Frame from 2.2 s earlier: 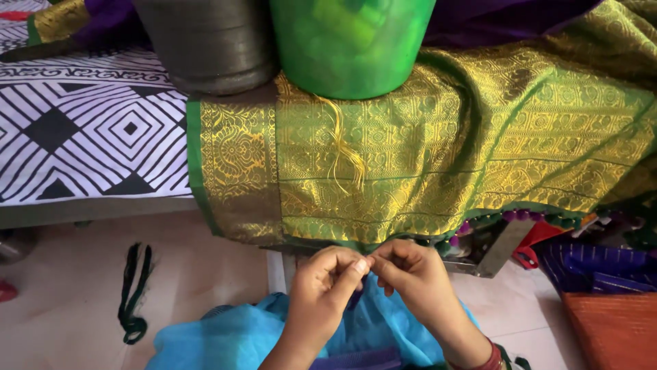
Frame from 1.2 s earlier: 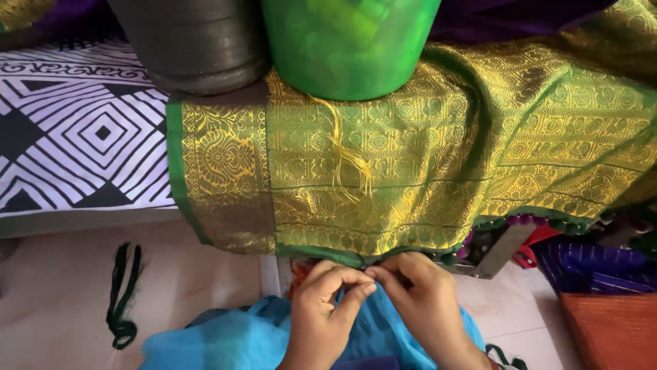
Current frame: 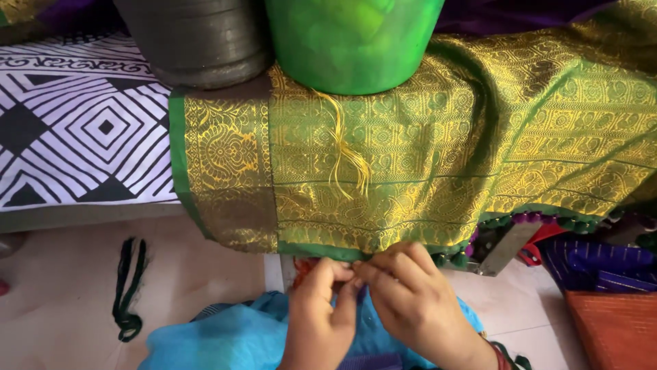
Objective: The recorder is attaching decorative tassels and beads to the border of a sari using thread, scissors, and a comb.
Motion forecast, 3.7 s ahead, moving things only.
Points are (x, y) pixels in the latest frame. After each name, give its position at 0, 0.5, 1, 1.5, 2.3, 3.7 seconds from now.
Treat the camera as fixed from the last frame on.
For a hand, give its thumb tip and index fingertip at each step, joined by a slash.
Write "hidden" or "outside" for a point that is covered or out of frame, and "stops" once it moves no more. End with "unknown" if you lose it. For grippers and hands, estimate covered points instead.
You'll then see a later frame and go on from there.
purple thread bundle: (360, 294) (368, 300) (369, 273) (372, 292) (367, 292) (344, 273)
left hand: (357, 278)/(351, 275) (362, 289)/(360, 283) (375, 295)/(373, 285) (354, 283)/(364, 258) (365, 266)/(359, 266) (370, 271)/(366, 270)
right hand: (371, 285)/(358, 265) (383, 270)/(386, 267) (378, 287)/(375, 284) (393, 277)/(392, 271) (392, 281)/(389, 270) (380, 288)/(379, 262)

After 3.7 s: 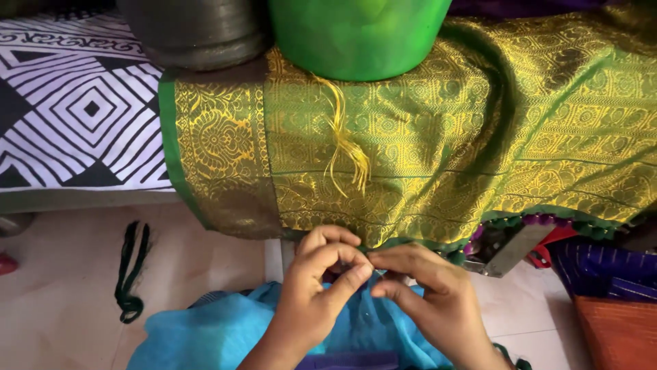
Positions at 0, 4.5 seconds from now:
purple thread bundle: (339, 270) (355, 236)
left hand: (366, 270)/(362, 268) (396, 356)/(404, 369)
right hand: (376, 287)/(376, 261) (437, 331)/(429, 316)

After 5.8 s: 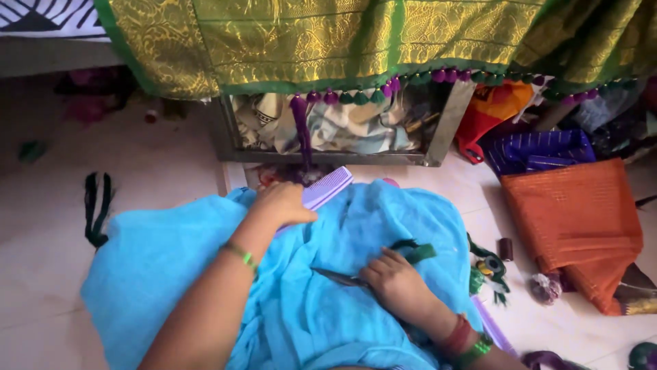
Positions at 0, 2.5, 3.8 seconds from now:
purple thread bundle: (303, 134) hidden (303, 184)
lavender plastic comb: (316, 195) (308, 219) (330, 145)
left hand: (309, 212)/(297, 192) (314, 240)/(328, 214) (308, 119)/(314, 134)
right hand: (369, 286)/(365, 278) (337, 235)/(337, 210) (378, 142)/(357, 125)

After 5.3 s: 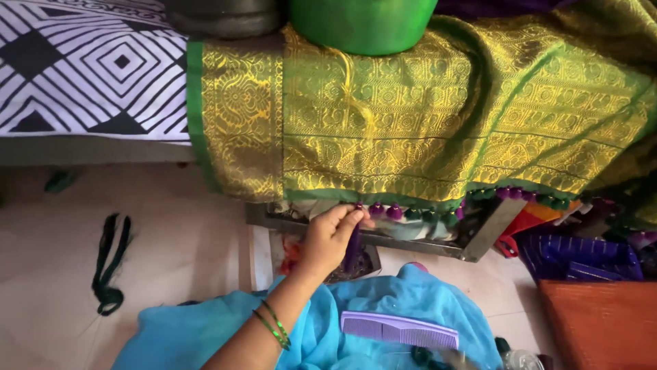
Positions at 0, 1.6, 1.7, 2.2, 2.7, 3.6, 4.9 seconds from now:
purple thread bundle: (352, 247) (364, 279) (376, 277) (390, 268) (516, 296) (384, 283) hidden
left hand: (360, 213)/(366, 216) (376, 251)/(387, 261) (376, 249)/(388, 259) (348, 224)/(348, 215) (376, 213)/(383, 222) (373, 291)/(363, 290) (404, 316)/(407, 294)

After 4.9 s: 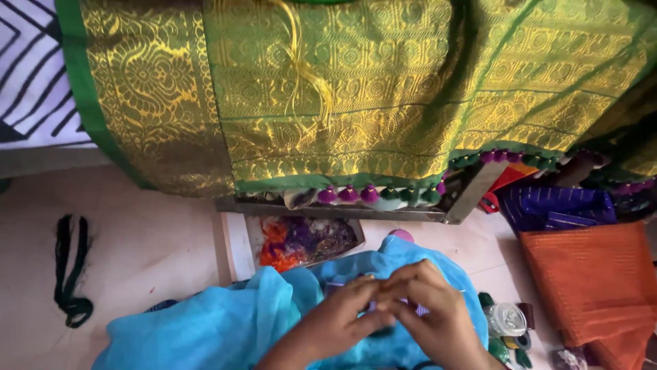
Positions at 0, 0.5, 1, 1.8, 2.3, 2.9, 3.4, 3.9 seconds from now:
purple thread bundle: hidden hidden (389, 296) (389, 296) (345, 239) outside outside outside
lavender plastic comb: (395, 301) (395, 301) (395, 301) (395, 301) (395, 301) (401, 320) (404, 330) (535, 346)
thin metal needle: hidden hidden hidden (313, 238) hidden hidden (368, 293) hidden
left hand: (386, 321)/(389, 294) (383, 310)/(377, 270) (324, 232)/(320, 217) (321, 253)/(332, 250) (342, 335)/(350, 338) outside (366, 314)/(372, 312) (461, 291)/(466, 290)
right hand: (388, 310)/(385, 303) (387, 283)/(389, 275) (413, 257)/(408, 250) (451, 301)/(441, 294) (373, 233)/(377, 224) (235, 328)/(230, 321) (429, 357)/(428, 324) (512, 364)/(517, 350)

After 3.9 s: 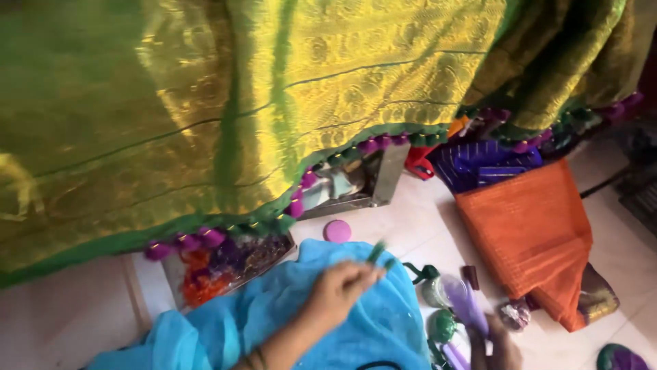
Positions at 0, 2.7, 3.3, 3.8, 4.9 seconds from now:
lavender plastic comb: (465, 305) outside outside outside hidden
thin metal needle: hidden (149, 275) (156, 273) (172, 280) hidden
left hand: (374, 278)/(380, 274) (163, 300)/(177, 289) (168, 297)/(182, 290) (184, 301)/(195, 297) (208, 259)/(216, 251)
right hand: (447, 330)/(450, 315) outside/(24, 135) outside (224, 315)/(218, 322) (262, 263)/(256, 266)

